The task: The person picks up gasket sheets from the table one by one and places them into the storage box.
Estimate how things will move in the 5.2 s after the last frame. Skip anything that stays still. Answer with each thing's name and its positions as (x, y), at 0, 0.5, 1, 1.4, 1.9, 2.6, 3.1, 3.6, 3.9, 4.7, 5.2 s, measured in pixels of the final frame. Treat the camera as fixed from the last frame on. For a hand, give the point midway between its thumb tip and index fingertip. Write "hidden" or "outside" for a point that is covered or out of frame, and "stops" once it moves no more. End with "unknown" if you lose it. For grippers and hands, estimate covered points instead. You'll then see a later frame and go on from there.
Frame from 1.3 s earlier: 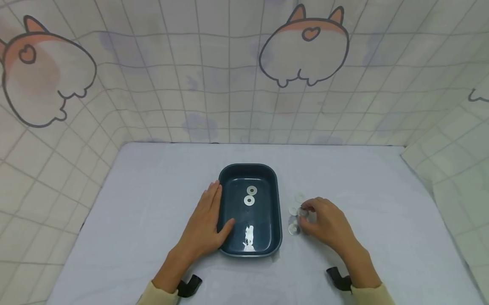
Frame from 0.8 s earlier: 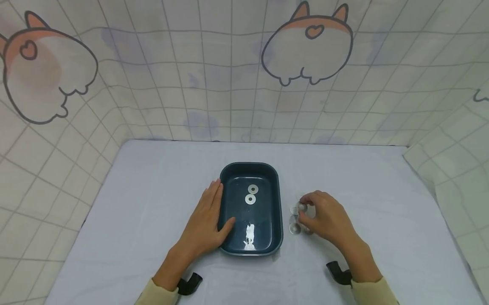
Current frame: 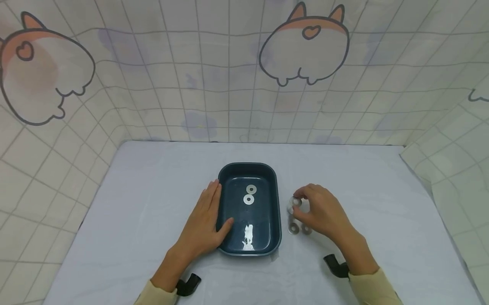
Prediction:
silver metal washer: (297, 202) (292, 199) (282, 195) (273, 193) (265, 191) (264, 193) (259, 200) stops
right hand: (293, 201) (289, 198) (280, 195) (271, 192) (264, 191) (262, 193) (262, 188) (272, 189) (278, 192) (296, 219) (302, 225)

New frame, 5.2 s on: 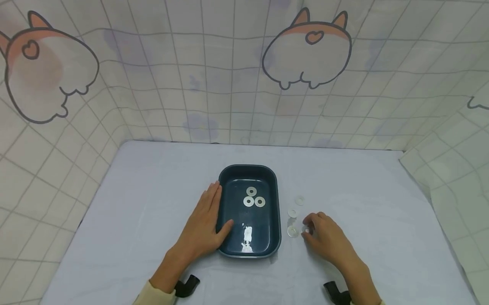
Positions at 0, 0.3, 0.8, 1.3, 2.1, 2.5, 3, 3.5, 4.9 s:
silver metal washer: (307, 230) (307, 230) (308, 230) (307, 231) (308, 232) (308, 232) (307, 231) (307, 228) (302, 218)
right hand: (302, 227) (303, 229) (304, 230) (305, 230) (306, 231) (305, 230) (304, 228) (304, 225) (298, 215)

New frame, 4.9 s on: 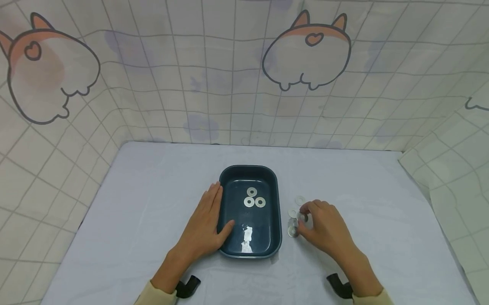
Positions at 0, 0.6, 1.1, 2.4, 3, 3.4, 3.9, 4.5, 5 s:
silver metal washer: (303, 218) (297, 211) (294, 207) (270, 199) (261, 193) (255, 190) (249, 187) (242, 186) (241, 195)
right hand: (298, 215) (294, 210) (291, 206) (269, 197) (259, 193) (256, 189) (247, 186) (241, 185) (238, 185)

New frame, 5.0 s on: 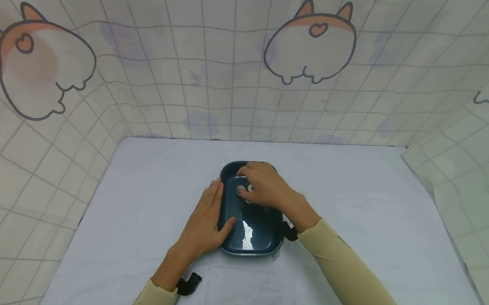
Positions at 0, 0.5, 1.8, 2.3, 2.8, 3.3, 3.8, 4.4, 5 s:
right hand: (239, 181) (250, 183) (283, 198) (289, 211) (289, 224) stops

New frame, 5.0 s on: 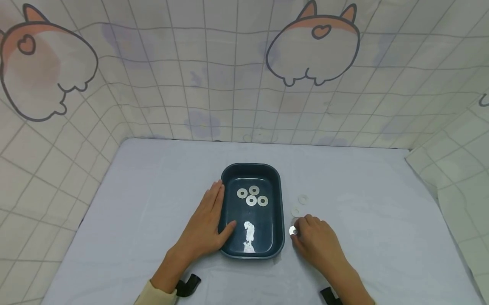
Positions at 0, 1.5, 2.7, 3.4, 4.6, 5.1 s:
silver metal washer: (293, 230) (295, 228) (298, 214) (293, 205) (267, 201) (261, 203)
right hand: (293, 229) (294, 226) (296, 213) (290, 205) (267, 201) (260, 204)

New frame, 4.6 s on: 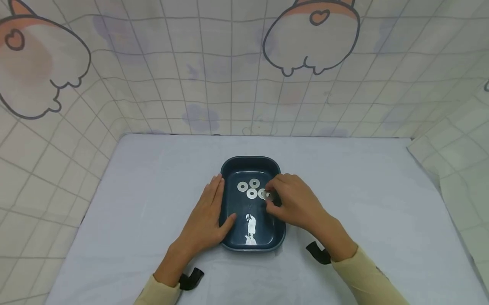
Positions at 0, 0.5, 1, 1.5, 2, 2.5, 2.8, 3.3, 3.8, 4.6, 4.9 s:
silver metal washer: (267, 195) (262, 197) (260, 198) (261, 202) (262, 206) stops
right hand: (267, 195) (261, 197) (258, 197) (256, 195) (267, 194) (278, 195) (287, 197) (293, 203) (294, 203) stops

